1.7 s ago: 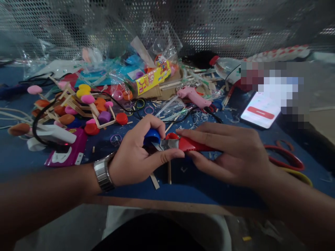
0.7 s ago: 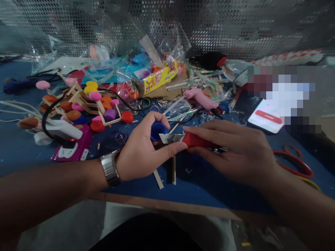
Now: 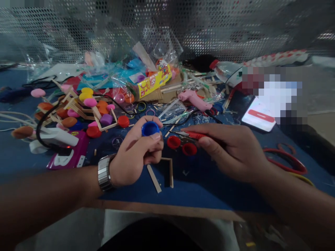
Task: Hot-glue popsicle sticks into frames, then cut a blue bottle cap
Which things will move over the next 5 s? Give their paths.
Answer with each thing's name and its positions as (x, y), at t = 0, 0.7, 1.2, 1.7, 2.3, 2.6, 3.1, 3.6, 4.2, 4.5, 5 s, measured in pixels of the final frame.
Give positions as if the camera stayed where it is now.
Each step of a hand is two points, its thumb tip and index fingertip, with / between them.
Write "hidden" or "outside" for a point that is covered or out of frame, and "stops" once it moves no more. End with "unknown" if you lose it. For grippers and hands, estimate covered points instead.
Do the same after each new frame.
blue bottle cap: (151, 130) (150, 133) (149, 134) (151, 138) (154, 141) (154, 140) (154, 139) (159, 143) (157, 141) (154, 138) (154, 136)
red utility knife: (199, 137) (197, 140) (195, 143) (196, 145) (196, 146) (195, 146) (195, 144) (193, 150) (192, 146) (189, 145) (190, 143)
left hand: (170, 134)/(159, 127) (163, 145)/(158, 131) (164, 146)/(158, 132) (186, 159)/(162, 140) (187, 156)/(165, 142) (185, 153)/(165, 142) (183, 150)/(164, 139) (185, 155)/(168, 143) (182, 150)/(166, 138) (180, 149)/(163, 137) (181, 146)/(165, 137)
right hand: (196, 139)/(180, 134) (194, 145)/(184, 134) (195, 148)/(181, 137) (195, 149)/(181, 138) (196, 150)/(182, 139) (195, 150)/(182, 139) (194, 148)/(185, 136) (193, 152)/(181, 144) (191, 150)/(180, 139) (188, 149)/(177, 137) (188, 148)/(177, 134)

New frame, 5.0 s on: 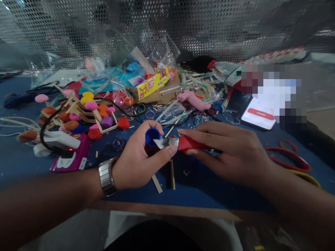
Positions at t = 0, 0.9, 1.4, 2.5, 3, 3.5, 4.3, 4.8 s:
left hand: (180, 146)/(164, 137) (186, 155)/(159, 139) (186, 150)/(164, 140) (186, 149)/(162, 140) (185, 150)/(164, 139) (189, 152)/(159, 136) (186, 150)/(161, 138) (186, 152)/(161, 139)

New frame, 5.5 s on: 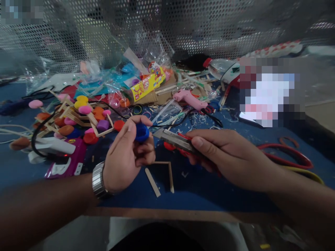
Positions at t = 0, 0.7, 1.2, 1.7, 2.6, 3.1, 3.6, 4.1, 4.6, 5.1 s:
blue bottle cap: (141, 132) (145, 138) (148, 138) (148, 138) (147, 137) (147, 136) (146, 135) stops
red utility knife: (187, 144) (184, 147) (182, 149) (183, 149) (186, 155) (186, 154) (186, 154) (184, 155) (183, 154) (182, 150)
left hand: (143, 119)/(147, 126) (148, 120)/(151, 133) (149, 121)/(153, 132) (165, 129)/(157, 133) (166, 131)/(160, 135) (164, 131)/(159, 134) (161, 130)/(157, 132) (160, 130)/(156, 131) (160, 134)/(158, 133) (157, 128)/(155, 130)
right hand: (187, 137)/(192, 162) (182, 141)/(189, 163) (180, 144)/(190, 163) (179, 143)/(191, 165) (178, 144)/(191, 168) (178, 144)/(193, 168) (178, 144)/(194, 168) (179, 144)/(193, 169) (179, 145)/(192, 168) (181, 147)/(186, 161)

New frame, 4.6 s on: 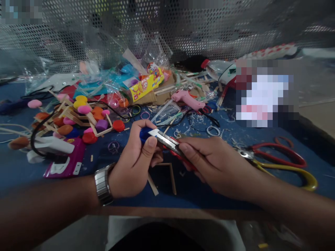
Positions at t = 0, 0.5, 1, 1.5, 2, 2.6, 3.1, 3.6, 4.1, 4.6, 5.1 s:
red utility knife: (181, 153) (179, 149) (182, 153) (182, 157) (182, 160) (181, 155) (183, 149) (180, 147) (192, 137) (181, 158) (183, 159)
left hand: (158, 133)/(156, 132) (155, 127)/(154, 130) (157, 125)/(157, 131) (156, 123)/(154, 129) (158, 127)/(156, 130) (154, 125)/(153, 126) (158, 131)/(159, 121) (146, 131)/(156, 142) (144, 127)/(153, 146) (147, 126)/(155, 132) (149, 128)/(156, 131)
right hand: (177, 144)/(189, 167) (179, 146)/(184, 160) (178, 147)/(185, 166) (175, 150)/(186, 170) (173, 150)/(184, 172) (174, 148)/(186, 168) (175, 149)/(183, 162) (170, 160)/(183, 163) (182, 143)/(170, 137) (174, 152)/(172, 163) (174, 151)/(168, 159)

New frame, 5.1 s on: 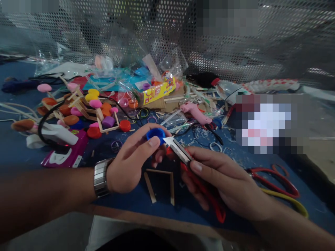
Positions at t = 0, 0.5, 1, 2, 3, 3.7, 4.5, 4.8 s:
blue bottle cap: (156, 136) (157, 137) (157, 137) (157, 144) (144, 135) (162, 155) (162, 159) (162, 159)
red utility knife: (192, 169) (191, 170) (189, 168) (189, 169) (201, 158) (201, 158) (198, 160) (198, 161)
left hand: (164, 133)/(168, 137) (164, 138)/(168, 138) (166, 140)/(166, 136) (171, 155)/(168, 140) (104, 115)/(156, 133) (135, 119)/(173, 158) (135, 123)/(173, 163) (137, 124)/(174, 163)
right hand: (185, 160)/(175, 167) (183, 161)/(183, 177) (181, 159)/(187, 178) (184, 166)/(186, 183) (195, 149)/(184, 151) (192, 144)/(181, 146) (190, 146)/(180, 148) (189, 145)/(180, 148)

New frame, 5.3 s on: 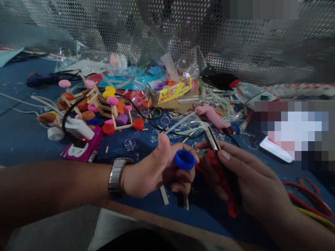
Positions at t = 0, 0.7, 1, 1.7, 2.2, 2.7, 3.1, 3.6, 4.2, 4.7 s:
blue bottle cap: (185, 160) (201, 204) (205, 208) (208, 212) (208, 212) (208, 213) (206, 206) (176, 139) (171, 137) (172, 140)
red utility knife: (220, 165) (221, 162) (217, 165) (220, 162) (220, 161) (219, 163) (222, 161) (222, 160) (215, 157) (211, 157)
left hand: (166, 122)/(194, 166) (208, 152)/(207, 218) (213, 155)/(204, 221) (224, 160)/(216, 229) (225, 160)/(215, 227) (219, 160)/(205, 221) (236, 181)/(201, 214) (184, 141)/(188, 134) (180, 135)/(181, 136) (206, 165)/(183, 141)
right hand: (210, 148)/(197, 150) (199, 179)/(190, 155) (196, 189)/(194, 177) (199, 181)/(196, 174) (199, 181)/(196, 175) (196, 204)/(196, 173) (205, 171)/(201, 176) (221, 159)/(200, 156) (205, 164)/(197, 147) (207, 161)/(196, 145)

